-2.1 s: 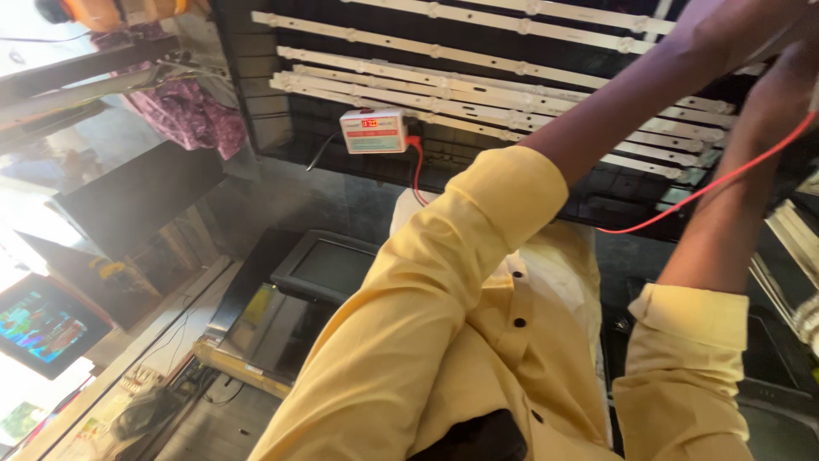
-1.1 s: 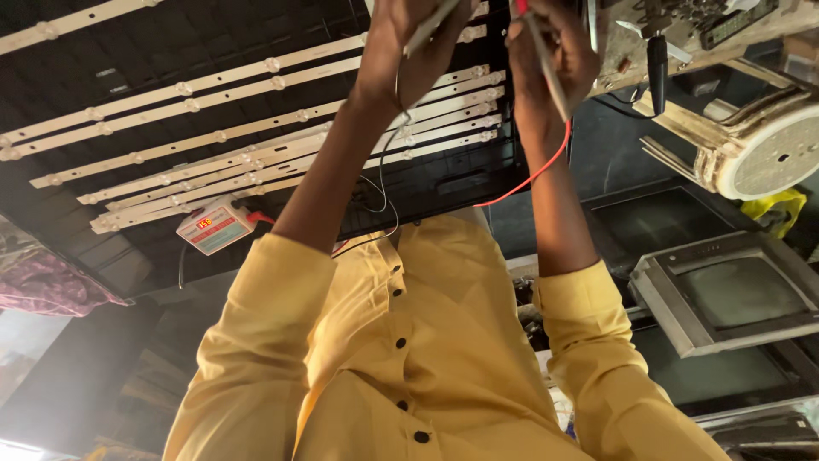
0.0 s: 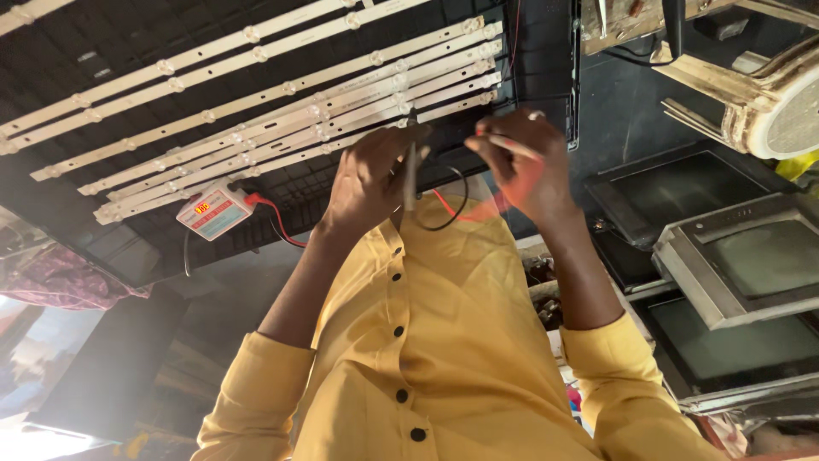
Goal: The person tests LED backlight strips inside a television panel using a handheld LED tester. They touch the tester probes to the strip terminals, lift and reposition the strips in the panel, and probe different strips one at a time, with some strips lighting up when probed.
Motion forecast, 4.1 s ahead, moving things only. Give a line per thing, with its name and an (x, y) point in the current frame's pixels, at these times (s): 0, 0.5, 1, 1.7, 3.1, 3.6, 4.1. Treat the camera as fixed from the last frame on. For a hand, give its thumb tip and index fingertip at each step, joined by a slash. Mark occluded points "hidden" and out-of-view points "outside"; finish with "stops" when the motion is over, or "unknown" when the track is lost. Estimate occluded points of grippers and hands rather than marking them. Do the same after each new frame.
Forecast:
red-tipped test probe: (509, 145) (420, 165) (426, 193) (424, 172) (415, 180) stops
black-tipped test probe: (411, 164) (404, 160) (414, 179) (411, 185) (374, 178) stops
pair of white LED strips: (218, 68) (218, 68) (218, 68) (199, 98) (197, 103) (178, 104) (265, 88)
left hand: (413, 154)/(422, 127) (424, 178)/(416, 157) (427, 208)/(429, 184) (403, 216)/(421, 198) (307, 88)/(304, 64) (301, 96)/(304, 55) (293, 95)/(296, 57)
right hand: (470, 139)/(484, 132) (434, 181)/(445, 158) (471, 33)/(466, 17) (432, 23)/(420, 15) (422, 42)/(416, 29) unknown

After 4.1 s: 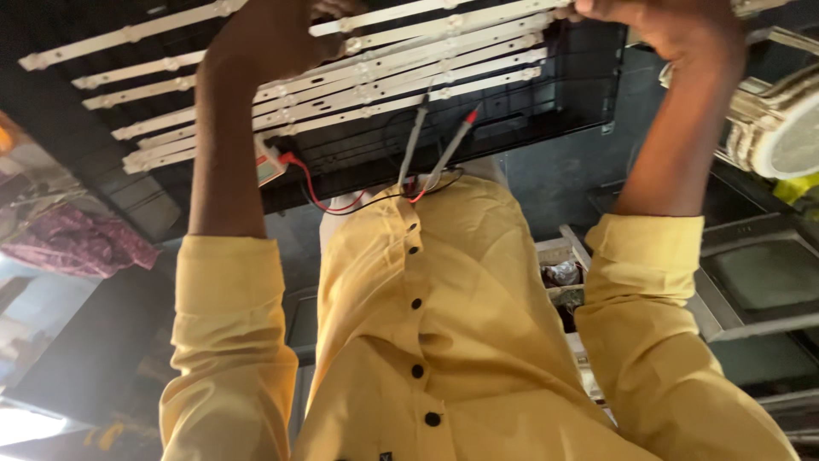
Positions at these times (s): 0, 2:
left hand: (343, 48)/(352, 9) (339, 53)/(321, 22)
right hand: (590, 4)/(598, 1) (619, 46)/(624, 37)

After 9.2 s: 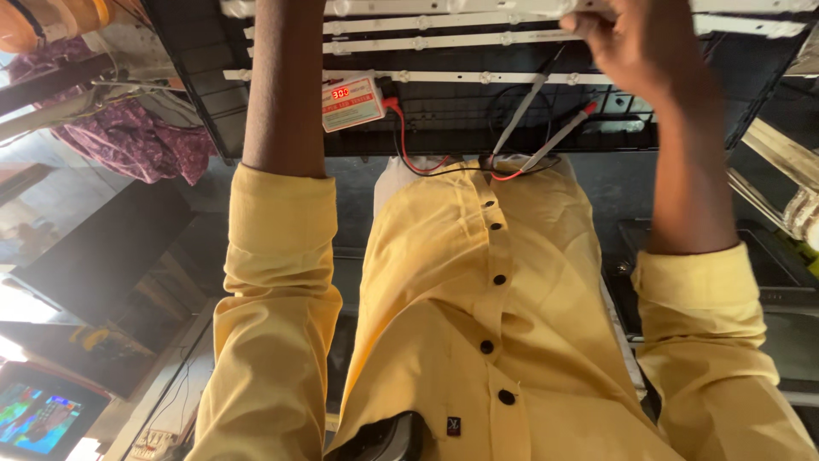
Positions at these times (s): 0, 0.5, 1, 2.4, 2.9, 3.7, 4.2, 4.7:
bundle of white LED strips: (499, 15) (500, 24) (514, 29) (506, 34) (516, 27) (695, 99) outside outside
right hand: (573, 25)/(574, 17) (538, 47)/(547, 12) (539, 48)/(552, 18) (560, 58)/(562, 15) (576, 51)/(576, 5) (712, 116)/(711, 92) outside outside

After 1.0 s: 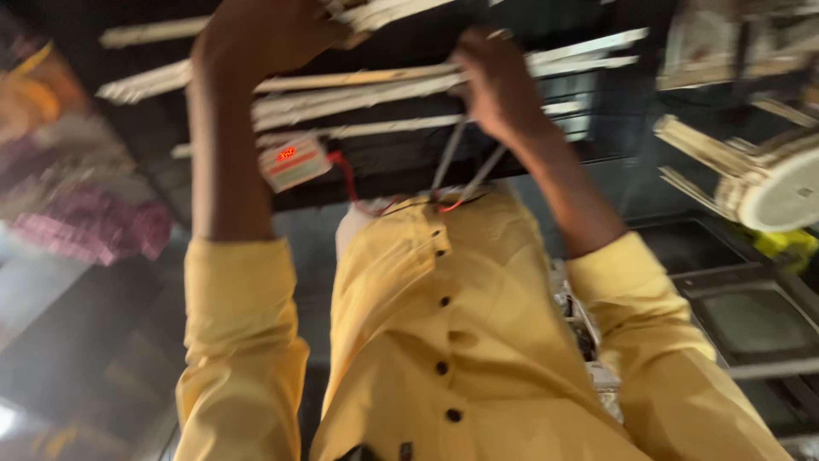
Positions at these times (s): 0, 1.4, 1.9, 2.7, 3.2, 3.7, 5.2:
pair of white LED strips: (365, 15) (352, 1) outside outside outside outside outside
bundle of white LED strips: (429, 79) (424, 84) (433, 77) (582, 120) (767, 87) outside outside
left hand: (359, 41)/(359, 7) (348, 29)/(319, 16) unknown
right hand: (454, 92)/(458, 68) (473, 99)/(467, 64) (487, 90)/(480, 54) (598, 132)/(594, 113) (747, 195)/(753, 175) (717, 87)/(723, 75) outside

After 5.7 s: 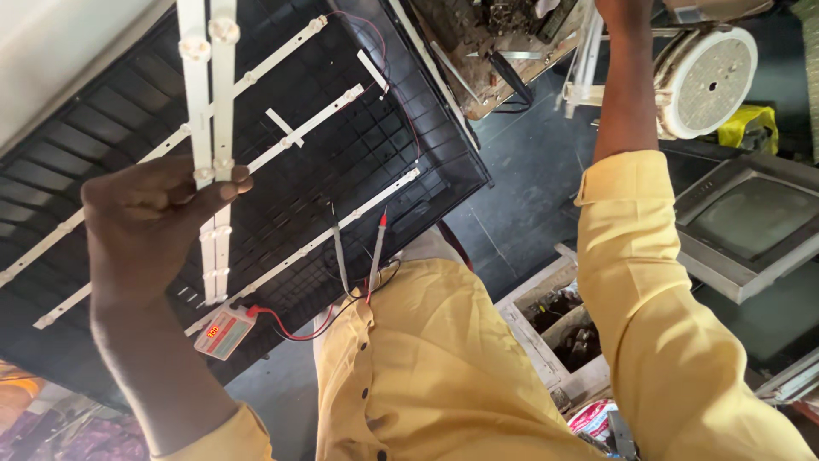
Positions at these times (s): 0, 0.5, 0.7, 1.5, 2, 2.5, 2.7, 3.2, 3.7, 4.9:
pair of white LED strips: (212, 141) (236, 133) (316, 149) (599, 115) (606, 132) (467, 228) hidden hidden hidden hidden
left hand: (229, 184)/(222, 160) (268, 150)/(252, 128) (319, 125)/(310, 93) (274, 197)/(271, 176) (296, 198)/(292, 177) (284, 202)/(276, 181) (258, 213)/(250, 195) (236, 218)/(229, 202) (204, 228)/(194, 210) (233, 355)/(205, 322)

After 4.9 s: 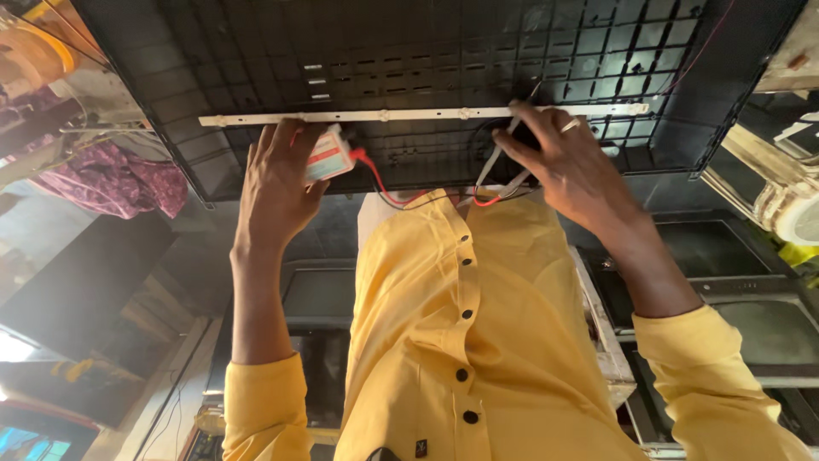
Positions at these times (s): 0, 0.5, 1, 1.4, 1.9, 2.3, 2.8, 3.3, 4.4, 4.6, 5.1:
red-tipped test probe: (516, 182) (524, 184) (496, 173) (500, 171) (504, 176) (521, 176) (551, 171) stops
black-tipped test probe: (496, 151) (515, 183) hidden hidden hidden (519, 172) (542, 166) stops
white LED tester box: (326, 155) (312, 174) (301, 171) stops
single white LED strip: outside outside outside outside outside outside outside outside (447, 59) (450, 67) (438, 92)
left hand: (324, 180)/(322, 127) (301, 196)/(311, 150) (316, 192)/(309, 146) (297, 134)/(298, 121) (313, 137)/(312, 126) (297, 75)/(294, 65) outside outside (421, 61)/(424, 53) (430, 68)/(432, 59) (400, 90)/(407, 86)
right hand: (548, 166)/(504, 136) (540, 177)/(529, 163) (532, 159)/(517, 113) (534, 160)/(525, 116) (543, 164)/(536, 123) (546, 184)/(543, 151) (661, 124)/(666, 112) (698, 122)/(702, 109) (643, 121)/(664, 108) stops

